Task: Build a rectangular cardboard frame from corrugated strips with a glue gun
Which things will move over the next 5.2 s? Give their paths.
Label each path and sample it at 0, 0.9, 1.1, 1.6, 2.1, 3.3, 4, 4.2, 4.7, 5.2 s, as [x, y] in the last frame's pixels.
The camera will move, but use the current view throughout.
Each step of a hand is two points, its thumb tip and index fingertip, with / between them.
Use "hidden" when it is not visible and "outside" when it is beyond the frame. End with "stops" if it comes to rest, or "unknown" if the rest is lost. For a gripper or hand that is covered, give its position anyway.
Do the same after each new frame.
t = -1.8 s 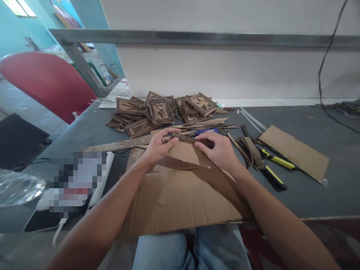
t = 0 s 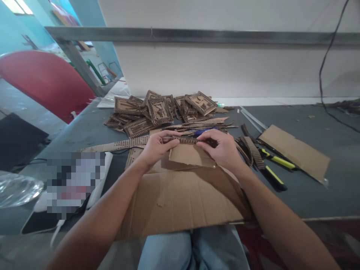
small cardboard panel with corrugated strip edge: [190, 154] [191, 154] [191, 153] [190, 151] [189, 152] [188, 151] [188, 151] [188, 150] [189, 172] [189, 167]
left hand: [182, 142]/[182, 135] [181, 143]/[181, 138] [182, 143]/[182, 137] [181, 142]/[182, 137] [183, 143]/[182, 138] [180, 139]/[179, 136] [180, 139]/[179, 136] [179, 140]/[178, 136] [189, 159]/[182, 160] [188, 155]/[183, 153]
right hand: [198, 143]/[198, 142] [197, 143]/[198, 141] [196, 143]/[199, 142] [197, 143]/[199, 140] [195, 144]/[198, 142] [198, 142]/[198, 138] [197, 142]/[198, 139] [198, 142]/[198, 138] [194, 157]/[192, 153] [197, 140]/[198, 134]

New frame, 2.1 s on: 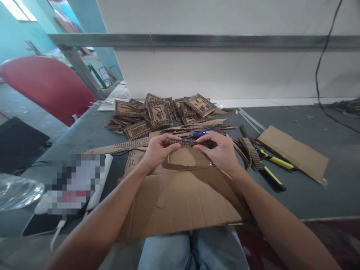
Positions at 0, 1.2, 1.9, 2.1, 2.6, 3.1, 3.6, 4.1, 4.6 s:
small cardboard panel with corrugated strip edge: [188, 154] [186, 152] [186, 152] [186, 152] [188, 173] [188, 168] [181, 142] [180, 140] [179, 145]
blue hot glue gun: [203, 134] [203, 134] [203, 134] [203, 134] [203, 134] [203, 134] [208, 136] [212, 127] [207, 123]
left hand: [182, 145]/[181, 140] [178, 141]/[177, 137] [178, 141]/[178, 137] [178, 141]/[177, 138] [188, 160]/[181, 162] [187, 156]/[182, 155] [177, 137]/[169, 139] [176, 136]/[169, 138] [178, 140]/[172, 136]
right hand: [194, 145]/[197, 144] [196, 143]/[197, 140] [195, 143]/[197, 140] [196, 143]/[197, 139] [192, 158]/[191, 154] [195, 142]/[197, 135] [207, 140]/[218, 141] [212, 137]/[221, 132] [203, 133]/[212, 136]

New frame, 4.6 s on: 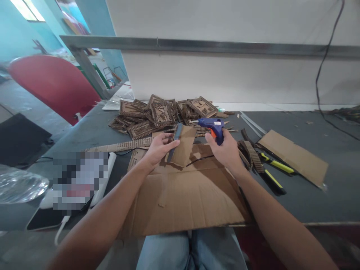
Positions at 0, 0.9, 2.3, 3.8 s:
small cardboard panel with corrugated strip edge: [182, 146] [182, 154] [186, 148] [188, 145]
blue hot glue gun: [211, 125] [194, 138] [202, 132] [210, 131]
left hand: [182, 140]/[175, 137] [179, 143]/[181, 140] [179, 150]/[182, 136] [180, 143]/[177, 136]
right hand: [206, 135]/[214, 138] [198, 148]/[201, 144] [207, 142]/[207, 141] [212, 140]/[213, 139]

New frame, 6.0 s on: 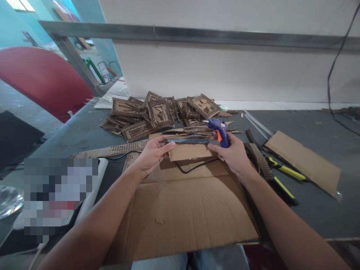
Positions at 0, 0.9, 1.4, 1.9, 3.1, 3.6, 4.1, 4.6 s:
small cardboard panel with corrugated strip edge: [190, 149] [191, 150] [191, 152] [191, 153] [192, 154] [192, 153] [191, 154] [191, 159]
blue hot glue gun: [218, 129] [216, 130] [215, 132] hidden [212, 132] [214, 131] [212, 134] [208, 138]
left hand: [179, 144]/[176, 139] [179, 146]/[177, 138] [180, 145]/[178, 138] [179, 145]/[179, 140] [181, 146]/[179, 140] [184, 148]/[181, 142] [183, 147]/[183, 144] [188, 154]/[188, 148]

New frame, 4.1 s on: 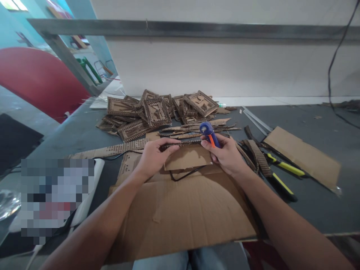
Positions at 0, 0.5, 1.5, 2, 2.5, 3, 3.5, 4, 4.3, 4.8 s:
small cardboard panel with corrugated strip edge: [187, 153] [188, 157] [188, 162] [190, 163] [189, 162] [181, 156] [180, 158] [179, 157] [179, 157] [180, 160]
blue hot glue gun: [208, 132] [205, 136] [198, 140] [198, 139] [199, 139] [196, 137] [195, 138] stops
left hand: [179, 146]/[180, 142] [184, 153]/[184, 147] [187, 152]/[186, 153] [188, 152]/[186, 152] [188, 152]/[185, 149] [207, 176]/[208, 155] [214, 189]/[224, 170] [211, 175]/[216, 162] [213, 181]/[203, 178] [219, 196]/[217, 188]
right hand: [200, 143]/[201, 141] [197, 148]/[202, 147] [191, 153]/[196, 151] [191, 150]/[197, 152] [192, 150]/[199, 152] stops

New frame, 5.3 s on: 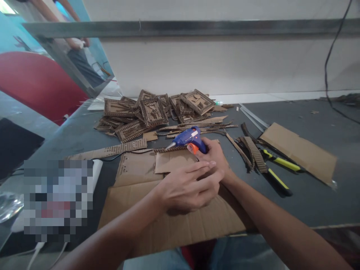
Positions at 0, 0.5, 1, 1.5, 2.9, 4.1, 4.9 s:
small cardboard panel with corrugated strip edge: [175, 159] [176, 157] [180, 157] [183, 151] [181, 166] [173, 141] [177, 146]
blue hot glue gun: [189, 138] [190, 137] [192, 135] [201, 130] [205, 126] [191, 140] [196, 135]
left hand: [212, 191]/[216, 185] [206, 188]/[200, 186] [160, 143]/[173, 139] [163, 138]/[161, 138] [179, 159]/[179, 164] [174, 141]/[169, 150] [174, 143]/[172, 152]
right hand: [188, 146]/[197, 151] [189, 144]/[196, 150] [191, 144]/[194, 146] [196, 139]/[198, 140] [197, 141]/[203, 138] [197, 149]/[195, 144] [196, 144]/[200, 142]

